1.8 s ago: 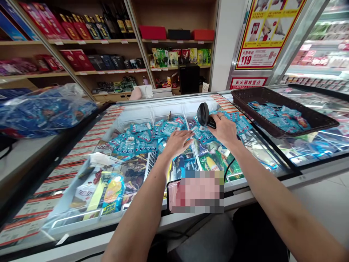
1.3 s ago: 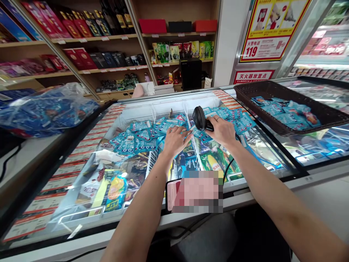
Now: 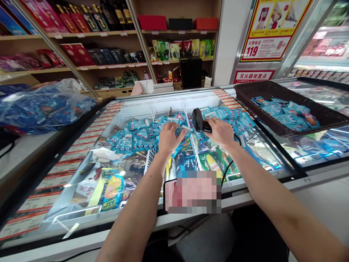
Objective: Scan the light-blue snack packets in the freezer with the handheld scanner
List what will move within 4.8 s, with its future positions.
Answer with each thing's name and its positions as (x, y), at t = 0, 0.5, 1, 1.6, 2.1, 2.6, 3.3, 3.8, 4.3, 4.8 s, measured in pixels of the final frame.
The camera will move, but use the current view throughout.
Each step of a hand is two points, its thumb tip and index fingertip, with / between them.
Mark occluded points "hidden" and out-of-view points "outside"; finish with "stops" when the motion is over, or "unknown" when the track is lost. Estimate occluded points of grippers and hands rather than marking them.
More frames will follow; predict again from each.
black handheld barcode scanner: (200, 122) (200, 122) (195, 128) (194, 132) (195, 128) (203, 120) (204, 119) (203, 120) (203, 120) (205, 118)
light-blue snack packet: (183, 131) (180, 128) (177, 126) (177, 125) (176, 125) (165, 129) hidden hidden hidden hidden
left hand: (184, 131)/(181, 126) (185, 133)/(176, 123) (177, 131)/(176, 119) (178, 130)/(175, 119) (177, 130)/(173, 119) (186, 133)/(188, 131) (195, 141)/(201, 134) (195, 140)/(192, 134) (193, 139)/(199, 133) (182, 130)/(184, 128)
right hand: (206, 130)/(206, 121) (206, 130)/(206, 121) (203, 135)/(201, 125) (201, 138)/(201, 130) (203, 135)/(202, 127) (210, 128)/(210, 120) (210, 128)/(212, 120) (208, 129)/(211, 121) (208, 129)/(210, 121) (210, 128)/(213, 120)

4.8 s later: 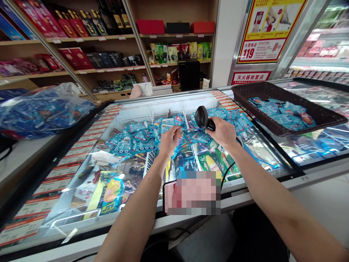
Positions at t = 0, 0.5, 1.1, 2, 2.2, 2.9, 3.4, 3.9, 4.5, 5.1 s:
black handheld barcode scanner: (203, 119) (203, 120) (203, 120) (197, 125) (194, 129) (192, 133) (191, 133) (199, 123) (201, 121) (203, 120)
light-blue snack packet: (184, 135) (187, 131) (177, 126) (168, 121) (171, 121) (173, 122) (173, 123) (168, 125) (161, 128) (159, 128)
left hand: (181, 131)/(183, 129) (184, 132)/(181, 130) (169, 125)/(168, 124) (168, 127)/(165, 124) (168, 127)/(166, 122) (170, 127)/(169, 124) (171, 127)/(170, 124) unknown
right hand: (209, 129)/(211, 121) (208, 129)/(210, 121) (208, 129)/(211, 121) (203, 133)/(203, 124) (201, 137)/(199, 127) (199, 140)/(198, 131) (198, 141)/(197, 132) (205, 131)/(204, 122) (206, 130)/(207, 122) (208, 129)/(211, 121)

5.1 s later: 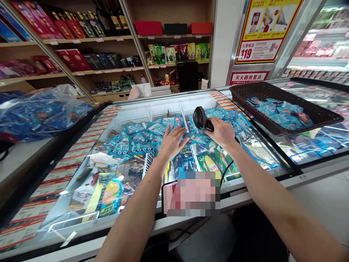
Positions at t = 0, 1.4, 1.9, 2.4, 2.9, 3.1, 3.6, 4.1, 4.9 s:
black handheld barcode scanner: (202, 120) (199, 123) (199, 122) (201, 120) (193, 128) (192, 130) (192, 131) (192, 131) (200, 121)
light-blue snack packet: hidden (184, 131) (179, 129) (175, 123) (173, 123) (173, 123) (173, 123) (173, 123) (158, 127)
left hand: (188, 139)/(188, 131) (186, 139)/(183, 123) (179, 135)/(179, 121) (174, 131)/(170, 119) (171, 130)/(168, 121) (171, 131)/(169, 122) (172, 131)/(169, 122) (172, 131)/(169, 122) (177, 134)/(178, 130)
right hand: (206, 129)/(209, 122) (204, 131)/(206, 123) (205, 130)/(206, 123) (206, 129)/(207, 121) (201, 135)/(200, 126) (199, 138)/(198, 128) (199, 139)/(198, 129) (200, 139)/(198, 129) (205, 130)/(206, 122)

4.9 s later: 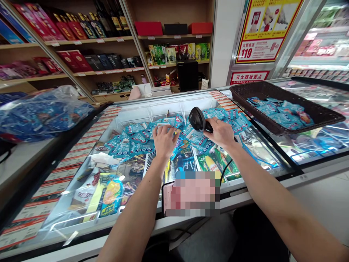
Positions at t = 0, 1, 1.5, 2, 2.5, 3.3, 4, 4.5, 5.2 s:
black handheld barcode scanner: (200, 121) (200, 121) (200, 121) (200, 120) (199, 121) (197, 123) (194, 128) (192, 131) (192, 132)
light-blue snack packet: hidden (186, 132) (185, 133) (175, 131) (170, 124) (175, 123) stops
left hand: (177, 134)/(178, 130) (193, 140)/(184, 135) (190, 138)/(184, 134) (169, 128)/(168, 123) (177, 130)/(161, 118) (174, 130)/(168, 119) stops
right hand: (205, 130)/(206, 122) (205, 130)/(207, 122) (205, 129)/(206, 121) (205, 129)/(207, 121) (205, 129)/(206, 121) (202, 131)/(204, 124) (201, 136)/(200, 127) (200, 138)/(198, 129) (199, 139)/(198, 130)

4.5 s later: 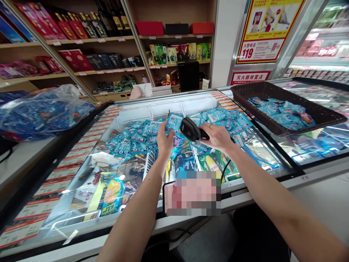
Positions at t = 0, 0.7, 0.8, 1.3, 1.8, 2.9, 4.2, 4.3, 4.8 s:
black handheld barcode scanner: (193, 130) (193, 131) (193, 131) (199, 122) (200, 122) (198, 124) (195, 129) stops
light-blue snack packet: (175, 123) (175, 123) (175, 123) (160, 121) (158, 128) (155, 126) stops
light-blue snack packet: hidden hidden hidden (190, 133) (190, 133) (186, 131) (178, 126) stops
left hand: (173, 130)/(169, 121) (174, 130)/(170, 120) (174, 130)/(170, 120) (161, 128)/(158, 119) (177, 135)/(177, 132) (187, 137)/(182, 125) (177, 132)/(174, 124) stops
right hand: (201, 138)/(199, 129) (200, 139)/(199, 129) (200, 139)/(199, 129) (204, 131)/(206, 123) (205, 130)/(206, 123) (204, 132)/(205, 124) (202, 137)/(201, 129) stops

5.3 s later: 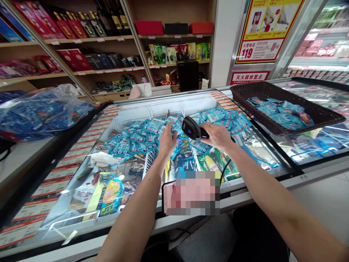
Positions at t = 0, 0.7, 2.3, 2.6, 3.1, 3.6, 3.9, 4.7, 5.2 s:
black handheld barcode scanner: (194, 129) (199, 121) (199, 121) (199, 121) (197, 125) (196, 126) (196, 126) (193, 131) (192, 131)
light-blue snack packet: (177, 127) (155, 126) hidden hidden hidden hidden hidden hidden hidden
light-blue snack packet: (201, 146) (201, 146) (187, 133) (176, 130) (174, 129) (175, 123) stops
left hand: (177, 133)/(174, 124) (167, 133)/(162, 122) (187, 137)/(181, 129) (174, 128)/(174, 126) (169, 126)/(167, 124) (176, 130)/(172, 124) stops
right hand: (201, 137)/(201, 129) (204, 130)/(206, 123) (205, 130)/(206, 122) (205, 129)/(206, 122) (204, 132)/(203, 124) (203, 134)/(201, 125) (202, 135)/(201, 126) (200, 138)/(199, 129) (200, 138)/(198, 130)

